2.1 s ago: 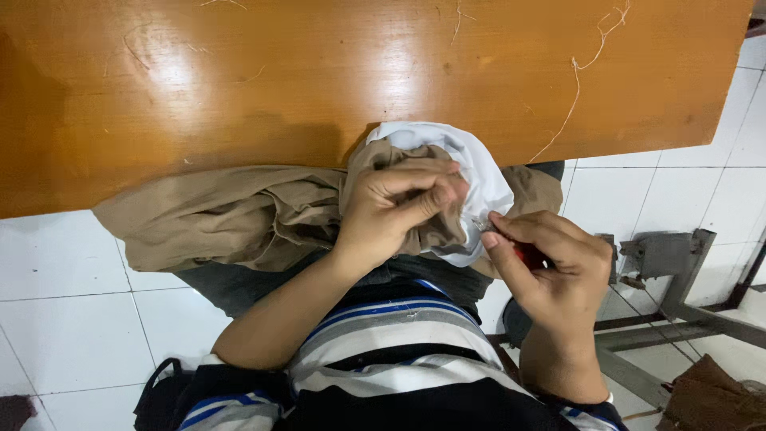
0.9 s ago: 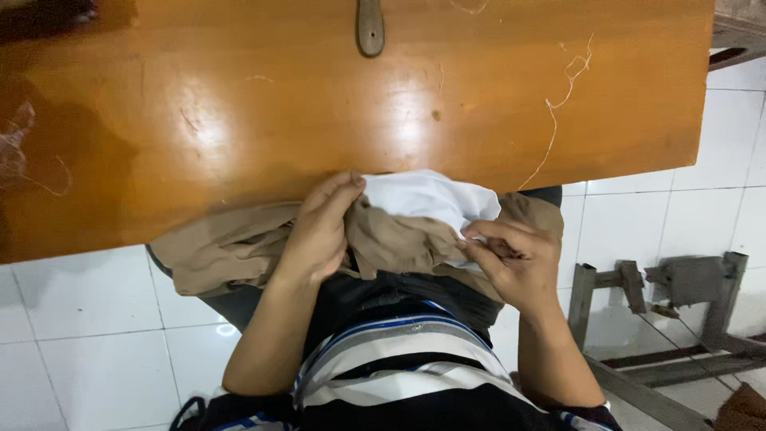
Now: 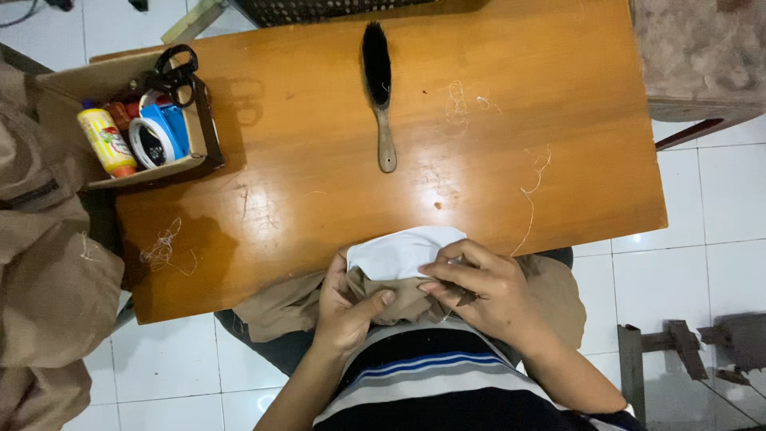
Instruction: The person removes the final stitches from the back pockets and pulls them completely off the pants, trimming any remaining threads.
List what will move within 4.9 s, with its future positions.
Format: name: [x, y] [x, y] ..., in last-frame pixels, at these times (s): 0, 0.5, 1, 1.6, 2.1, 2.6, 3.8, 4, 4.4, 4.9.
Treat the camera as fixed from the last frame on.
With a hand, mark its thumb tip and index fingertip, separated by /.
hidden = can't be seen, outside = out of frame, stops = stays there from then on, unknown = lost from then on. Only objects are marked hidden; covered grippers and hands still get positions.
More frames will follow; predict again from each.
brown pants with white pockets: [401, 293] [403, 287] [410, 292] [413, 296] [416, 303] stops
red thread snips: [461, 293] [466, 296] [476, 273] [455, 290] [447, 290] stops
left hand: [393, 293]/[368, 253] [388, 285]/[378, 262] [429, 298]/[423, 285] [418, 283]/[418, 281] [414, 283]/[413, 282] [415, 283]/[411, 282] [417, 286]/[413, 282] stops
right hand: [426, 278]/[420, 272] [424, 291]/[432, 284] [535, 272]/[457, 253] [433, 288]/[432, 271] [427, 290]/[428, 279] stops

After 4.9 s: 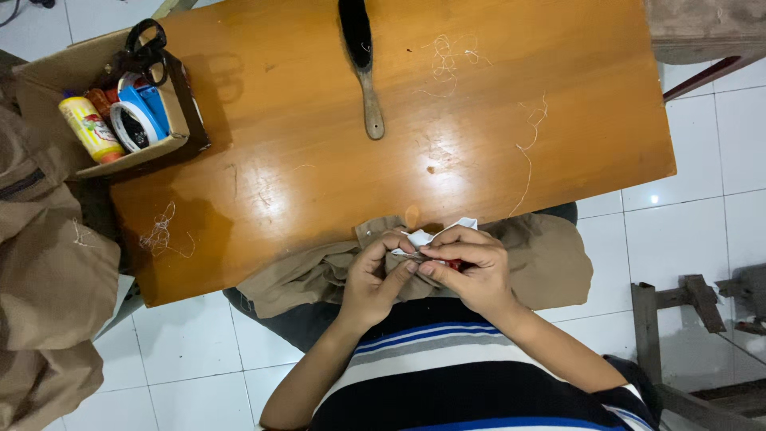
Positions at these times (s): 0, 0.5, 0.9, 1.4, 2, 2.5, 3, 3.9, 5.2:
red thread snips: [443, 262] [446, 261] [446, 262] [449, 259] [450, 257] [449, 258] [461, 249] [487, 266] hidden
left hand: [417, 261]/[412, 256] [421, 262]/[418, 255] [420, 260]/[416, 252] [421, 262]/[416, 243] [424, 263]/[416, 240] [425, 264]/[417, 240] [412, 266]/[380, 220] [388, 253]/[395, 232] [417, 267]/[404, 241]
right hand: [418, 264]/[423, 252] [422, 262]/[426, 256] [420, 264]/[425, 252] [421, 260]/[426, 250] [422, 259]/[427, 252] [420, 264]/[426, 251] [424, 248]/[428, 237] [471, 243]/[464, 243] [458, 299]/[451, 298]

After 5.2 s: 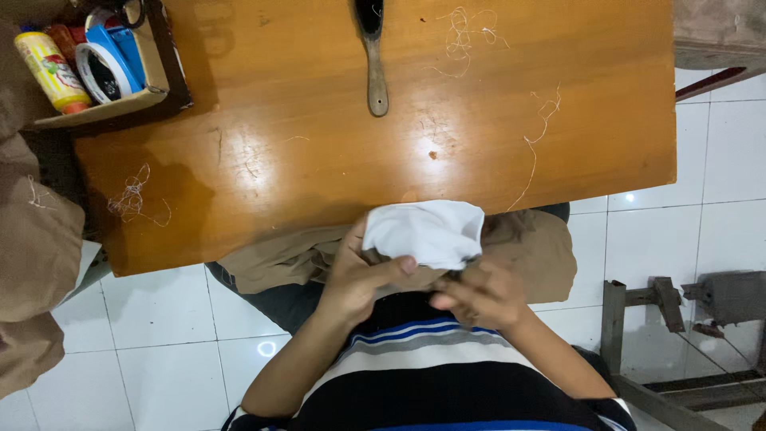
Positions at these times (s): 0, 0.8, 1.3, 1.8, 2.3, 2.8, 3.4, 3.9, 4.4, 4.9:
brown pants with white pockets: [409, 254] [408, 241] [411, 241] [407, 236] [416, 228] [409, 220] [394, 201] [371, 192] [369, 209] [418, 138]
red thread snips: hidden [427, 313] [406, 363] hidden hidden hidden hidden hidden hidden hidden
left hand: [413, 256]/[401, 226] [286, 170]/[270, 167] [343, 202]/[404, 185] [350, 194]/[352, 193] [317, 204]/[323, 206] [311, 168]/[301, 170] [137, 129]/[139, 132] [286, 271]/[219, 287] [226, 287]/[209, 295] [253, 155]/[186, 111]
right hand: [451, 291]/[444, 289] [414, 283]/[427, 285] [388, 344]/[392, 343] [436, 173]/[446, 175] [522, 124]/[536, 160] [470, 174]/[503, 163] [600, 113]/[595, 129] [357, 264]/[394, 227] [438, 192]/[446, 206] [541, 33]/[557, 45]

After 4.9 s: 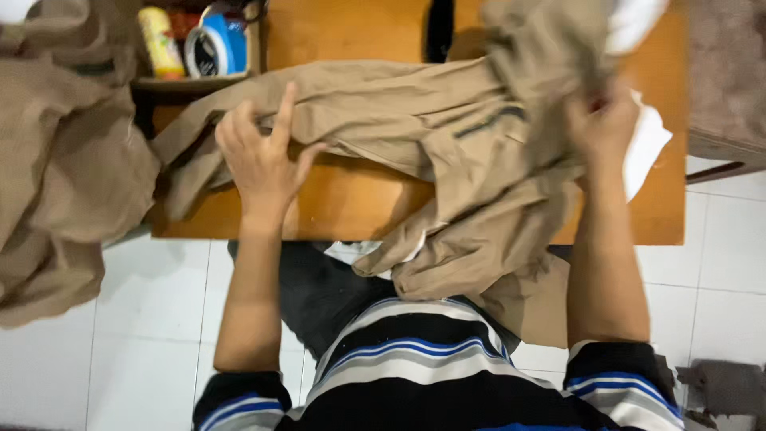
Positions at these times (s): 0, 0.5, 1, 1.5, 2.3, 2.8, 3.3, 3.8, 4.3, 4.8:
red thread snips: hidden hidden hidden hidden [501, 187] [552, 213] [456, 310] [474, 250] [488, 203] [476, 249]
left hand: [329, 139]/[289, 88] [366, 204]/[355, 204] [389, 218]/[370, 172] [360, 246]/[335, 188] [340, 187]/[335, 178] [328, 171]/[316, 152] [399, 240]/[372, 234] [346, 235]/[356, 213] [364, 231]/[368, 217] [383, 217]/[356, 211]
right hand: [578, 93]/[591, 104] [470, 259]/[482, 261] [485, 294]/[511, 302] [477, 237]/[489, 246] [476, 172]/[497, 186] [525, 191]/[538, 220] [419, 306]/[449, 311] [427, 245]/[464, 248] [460, 182]/[480, 211] [430, 232]/[473, 248]

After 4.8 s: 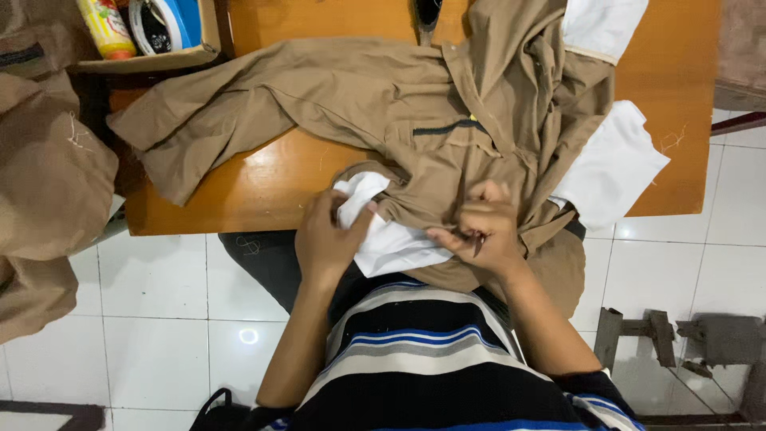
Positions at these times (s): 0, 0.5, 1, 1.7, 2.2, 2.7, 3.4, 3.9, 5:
red thread snips: [478, 241] [502, 192] [493, 210] [476, 267] [457, 281] [464, 322] [522, 192] [521, 191] [563, 228]
left hand: [375, 204]/[347, 196] [353, 209]/[365, 207] [363, 222]/[379, 233] [392, 251]/[379, 223] [316, 194]/[318, 176] [315, 189]/[329, 174] [380, 211]/[359, 158] [379, 185]/[386, 171] [368, 208]/[362, 217]
right hand: [426, 224]/[474, 239] [466, 164]/[488, 201] [459, 180]/[490, 220] [422, 242]/[464, 264] [419, 259]/[456, 271] [430, 300]/[444, 311] [499, 178]/[510, 197] [497, 179]/[506, 199] [536, 210]/[546, 235]

